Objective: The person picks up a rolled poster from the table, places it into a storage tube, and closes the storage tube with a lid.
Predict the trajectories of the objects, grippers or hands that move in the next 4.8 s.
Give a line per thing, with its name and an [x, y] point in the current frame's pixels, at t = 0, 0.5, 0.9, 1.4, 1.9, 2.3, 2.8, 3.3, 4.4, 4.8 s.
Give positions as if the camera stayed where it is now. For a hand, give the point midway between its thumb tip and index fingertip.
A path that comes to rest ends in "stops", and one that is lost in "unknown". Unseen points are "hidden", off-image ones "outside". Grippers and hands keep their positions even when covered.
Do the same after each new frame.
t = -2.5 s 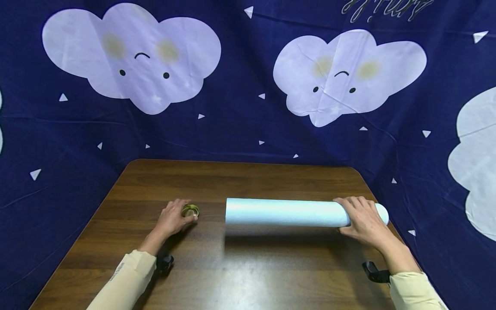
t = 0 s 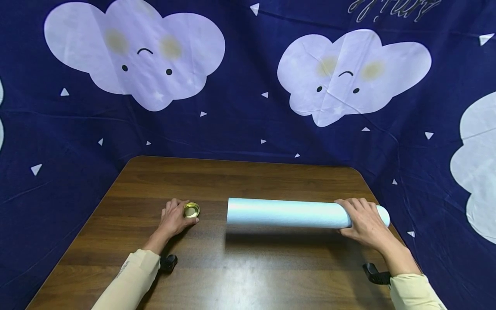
round gold lid: [191, 210] [191, 210] [189, 207] [185, 201] [183, 199] [187, 197] [191, 196] [197, 197] [214, 200] [218, 201]
left hand: [193, 210] [192, 211] [190, 208] [187, 201] [186, 197] [190, 196] [194, 194] [199, 196] [215, 201] [219, 201]

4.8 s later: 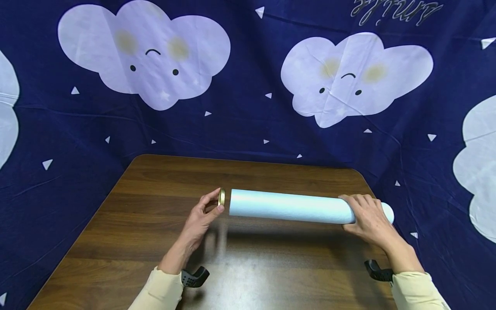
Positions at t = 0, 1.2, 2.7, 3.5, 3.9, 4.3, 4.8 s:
light blue storage tube: [311, 209] [309, 209] [310, 210] [308, 211] [307, 210] [305, 211] [300, 211]
left hand: [223, 199] [230, 201] [235, 207] [232, 205] [227, 204] [224, 202] [232, 205]
right hand: [344, 212] [341, 211] [341, 212] [339, 213] [339, 213] [337, 214] [332, 214]

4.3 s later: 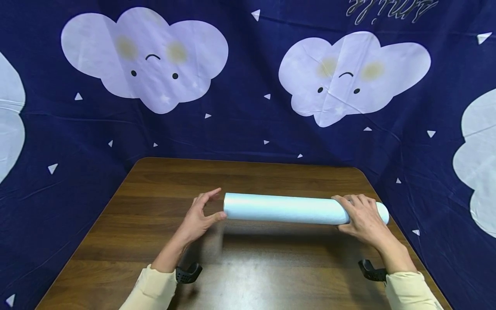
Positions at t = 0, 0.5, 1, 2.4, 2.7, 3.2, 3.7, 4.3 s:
light blue storage tube: [305, 210] [299, 210] [292, 210] [271, 217] stops
left hand: [224, 202] [232, 204] [233, 207] [221, 216] stops
right hand: [337, 212] [332, 212] [325, 212] [303, 219] [301, 221] stops

